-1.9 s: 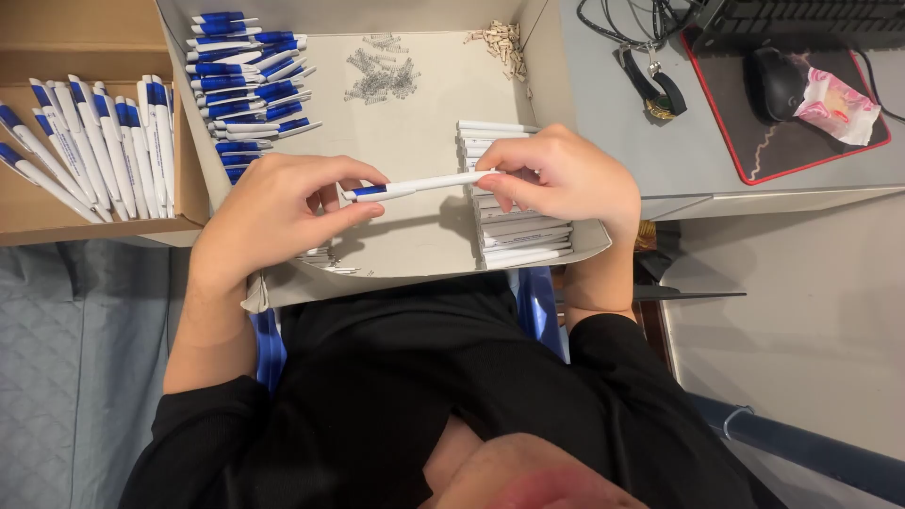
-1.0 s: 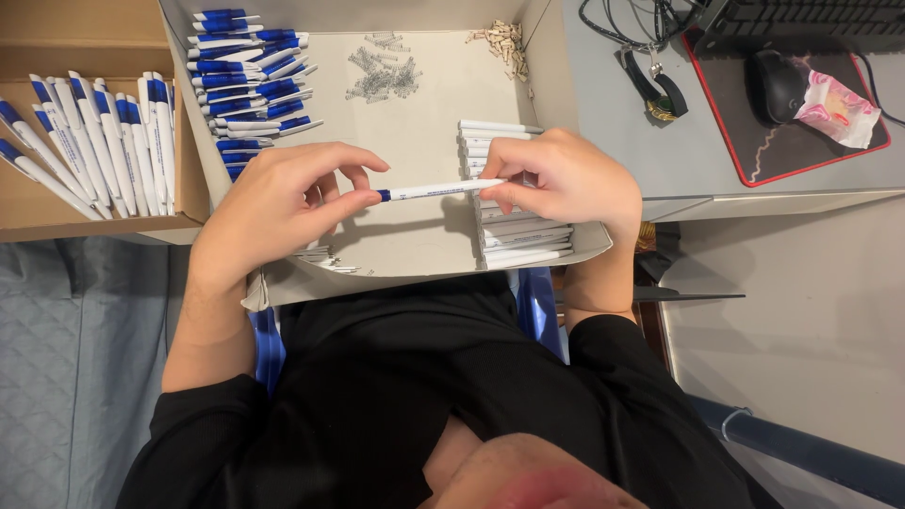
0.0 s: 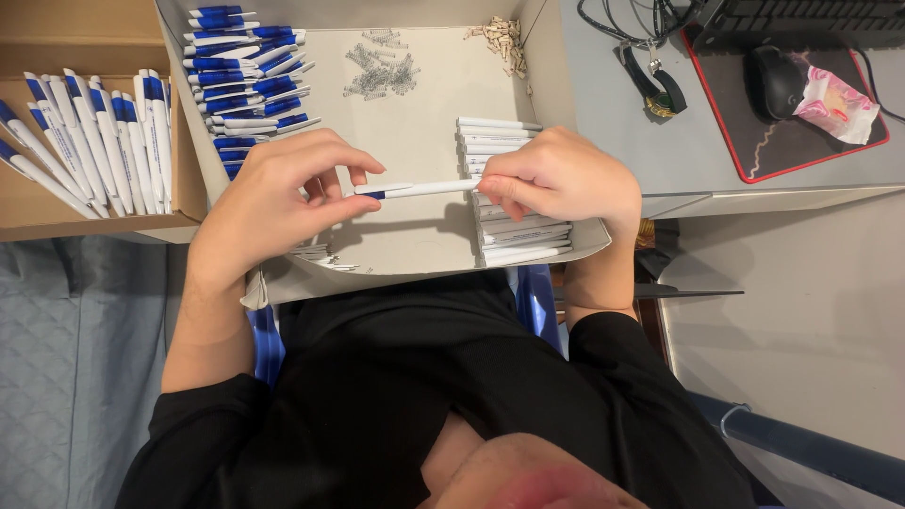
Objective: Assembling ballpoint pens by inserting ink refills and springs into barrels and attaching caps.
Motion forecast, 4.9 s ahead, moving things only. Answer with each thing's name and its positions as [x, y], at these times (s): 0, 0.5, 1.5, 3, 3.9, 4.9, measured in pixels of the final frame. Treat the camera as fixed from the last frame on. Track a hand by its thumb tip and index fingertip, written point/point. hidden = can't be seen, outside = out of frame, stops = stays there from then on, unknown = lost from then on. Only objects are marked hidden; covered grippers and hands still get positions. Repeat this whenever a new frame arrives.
white pen with blue cap: [419, 188] [417, 182] [425, 218] [420, 204] [416, 174] [416, 169]
left hand: [370, 200]/[378, 174] [368, 206]/[382, 187] [370, 248]/[386, 231] [362, 229]/[376, 213] [360, 198]/[372, 163] [357, 178]/[373, 160]
right hand: [486, 180]/[498, 206] [485, 169]/[480, 191] [480, 205]/[459, 203] [487, 191]/[465, 187] [487, 176]/[473, 193] [489, 162]/[479, 189]

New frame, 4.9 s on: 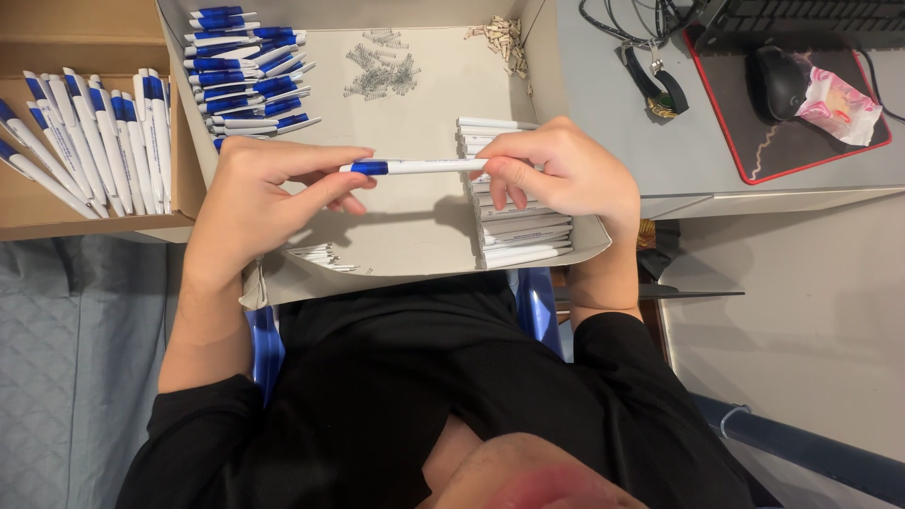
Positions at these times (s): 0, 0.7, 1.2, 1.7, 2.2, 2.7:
white pen with blue cap: [416, 167] [425, 198] [422, 201] [420, 179] [422, 182] [422, 208]
left hand: [357, 176]/[373, 158] [361, 224]/[374, 213] [365, 221]/[370, 211] [360, 200]/[371, 182] [363, 196]/[375, 183] [369, 229]/[372, 228]
right hand: [489, 160]/[479, 187] [490, 173]/[476, 193] [486, 183]/[477, 208] [490, 165]/[482, 193] [490, 167]/[505, 209] [484, 183]/[487, 212]

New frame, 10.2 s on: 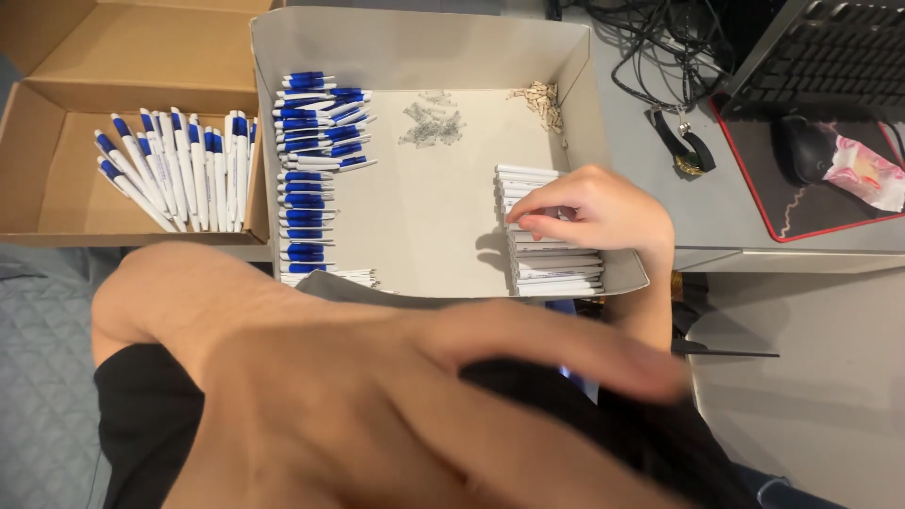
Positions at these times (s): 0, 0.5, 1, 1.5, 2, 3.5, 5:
right hand: [525, 218]/[511, 225] [521, 222]/[509, 227] [527, 224]/[512, 228] [524, 228]/[509, 232] [523, 228]/[508, 234] [518, 223]/[532, 249] [519, 219]/[536, 247]

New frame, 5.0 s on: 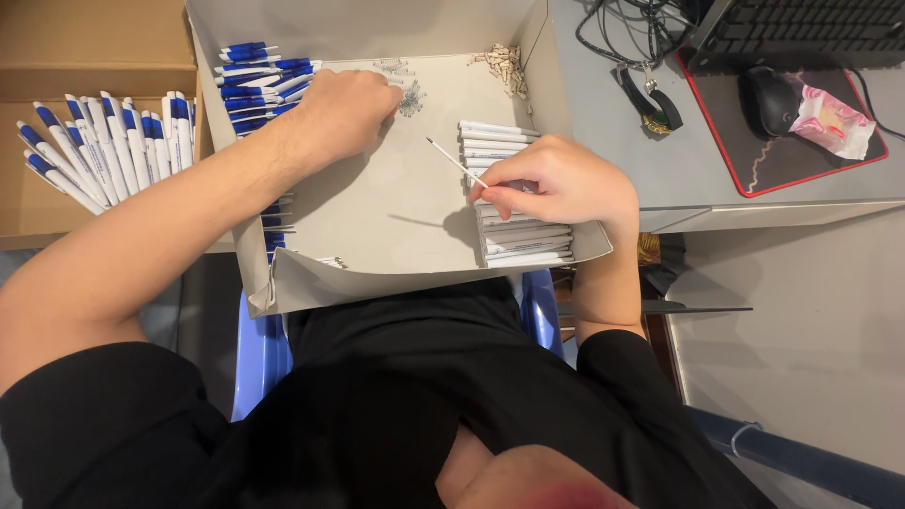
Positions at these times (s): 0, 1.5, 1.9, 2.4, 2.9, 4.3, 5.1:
thin white ink refill: [461, 167] [461, 167] [461, 168] [463, 167] [462, 168] [459, 181] [489, 193]
small metal spring: hidden hidden hidden [394, 83] [428, 148] [432, 168] hidden
left hand: [361, 117]/[376, 122] [375, 111]/[377, 111] [368, 102]/[377, 101] [385, 82]/[390, 88] [419, 152]/[425, 152] [415, 156]/[422, 169] [486, 201]/[496, 201]
right hand: [486, 187]/[506, 215] [485, 191]/[476, 207] [486, 192]/[481, 210] [486, 190]/[507, 215] [488, 190]/[488, 211] [486, 196]/[499, 218] [487, 200]/[486, 216]

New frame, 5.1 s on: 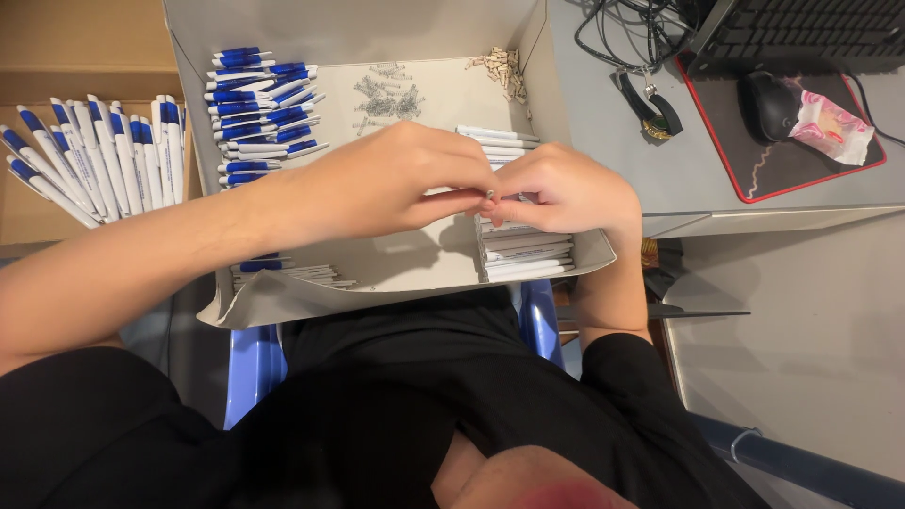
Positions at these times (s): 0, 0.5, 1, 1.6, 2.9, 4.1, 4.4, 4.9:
thin white ink refill: [488, 199] [535, 260] [543, 268] [444, 203] [398, 201] stops
left hand: [485, 208]/[495, 209] [522, 244]/[525, 247] [532, 241]/[509, 245] [372, 184]/[405, 199] [378, 194]/[341, 207] [371, 194]/[358, 196] stops
right hand: [485, 207]/[484, 222] [496, 204]/[522, 202] [507, 194]/[460, 198] [475, 121]/[477, 120] [492, 129]/[486, 132] [493, 129]/[486, 137] [494, 127]/[487, 134] [495, 122]/[492, 117]

